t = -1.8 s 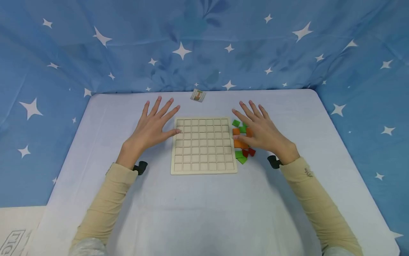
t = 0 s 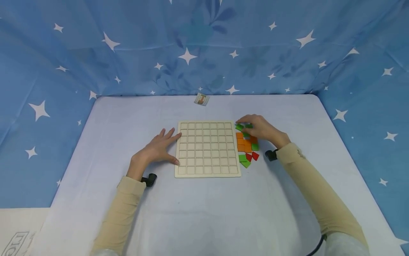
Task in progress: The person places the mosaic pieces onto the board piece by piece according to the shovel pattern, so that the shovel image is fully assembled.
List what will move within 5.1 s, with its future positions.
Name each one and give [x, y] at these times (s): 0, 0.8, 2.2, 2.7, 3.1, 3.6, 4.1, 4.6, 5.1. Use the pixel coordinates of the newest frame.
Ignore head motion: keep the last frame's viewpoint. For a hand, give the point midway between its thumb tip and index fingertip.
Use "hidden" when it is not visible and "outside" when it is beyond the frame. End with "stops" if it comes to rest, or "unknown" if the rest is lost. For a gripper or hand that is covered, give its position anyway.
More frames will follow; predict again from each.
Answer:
green square tile: [240, 127] [241, 128] [240, 127] [237, 127] [232, 127] [227, 126] [222, 126] [218, 124] [215, 124]
right hand: [242, 127] [243, 128] [244, 126] [240, 127] [236, 127] [231, 126] [226, 125] [221, 124] [218, 124]

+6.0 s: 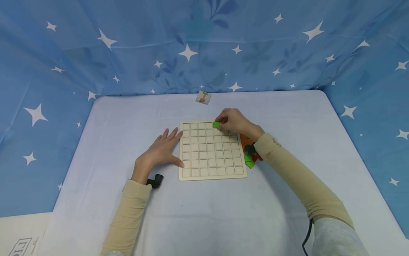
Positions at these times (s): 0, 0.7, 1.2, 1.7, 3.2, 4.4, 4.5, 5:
green square tile: [251, 136] [251, 136] [251, 136] [251, 136] [251, 135] [245, 130] [243, 129] [236, 127]
right hand: [220, 125] [224, 124] [234, 126] [244, 130] [253, 134] [250, 129] [249, 129] [241, 126]

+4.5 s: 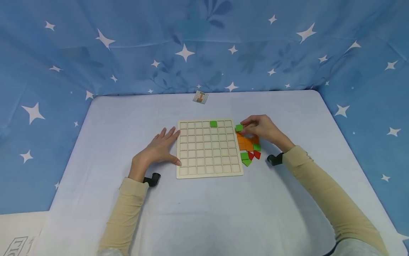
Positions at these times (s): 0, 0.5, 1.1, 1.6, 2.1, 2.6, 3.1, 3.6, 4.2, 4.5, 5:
green square tile: [239, 128] [232, 125] [224, 124] [215, 124] [210, 125] [207, 124] stops
right hand: [245, 128] [238, 125] [229, 124] [220, 123] [215, 124] [212, 123] [210, 124] [210, 124] [210, 123] [211, 121] [218, 121]

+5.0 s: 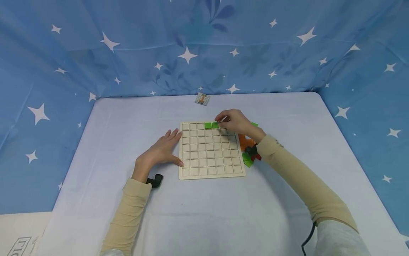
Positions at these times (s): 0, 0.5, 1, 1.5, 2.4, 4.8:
green square tile: [255, 125] hidden hidden hidden [253, 125] [245, 124]
right hand: [220, 123] [231, 123] [242, 123] [251, 123] [256, 125] [250, 124]

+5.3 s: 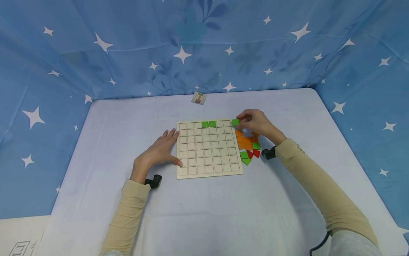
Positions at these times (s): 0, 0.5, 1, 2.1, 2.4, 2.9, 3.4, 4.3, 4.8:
green square tile: [235, 122] [225, 123] [216, 124] [201, 125] [199, 124] stops
right hand: [240, 123] [230, 124] [221, 124] [206, 125] [203, 124] [201, 125] [201, 125] [213, 126] [227, 128]

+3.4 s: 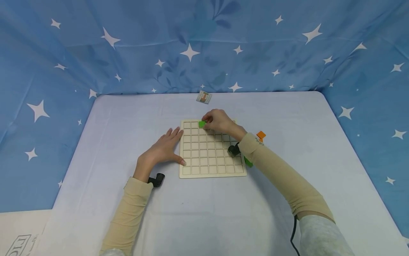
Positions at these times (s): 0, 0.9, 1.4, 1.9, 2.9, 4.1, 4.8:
right hand: [206, 124] [219, 126] [232, 129] [242, 130] [247, 134] stops

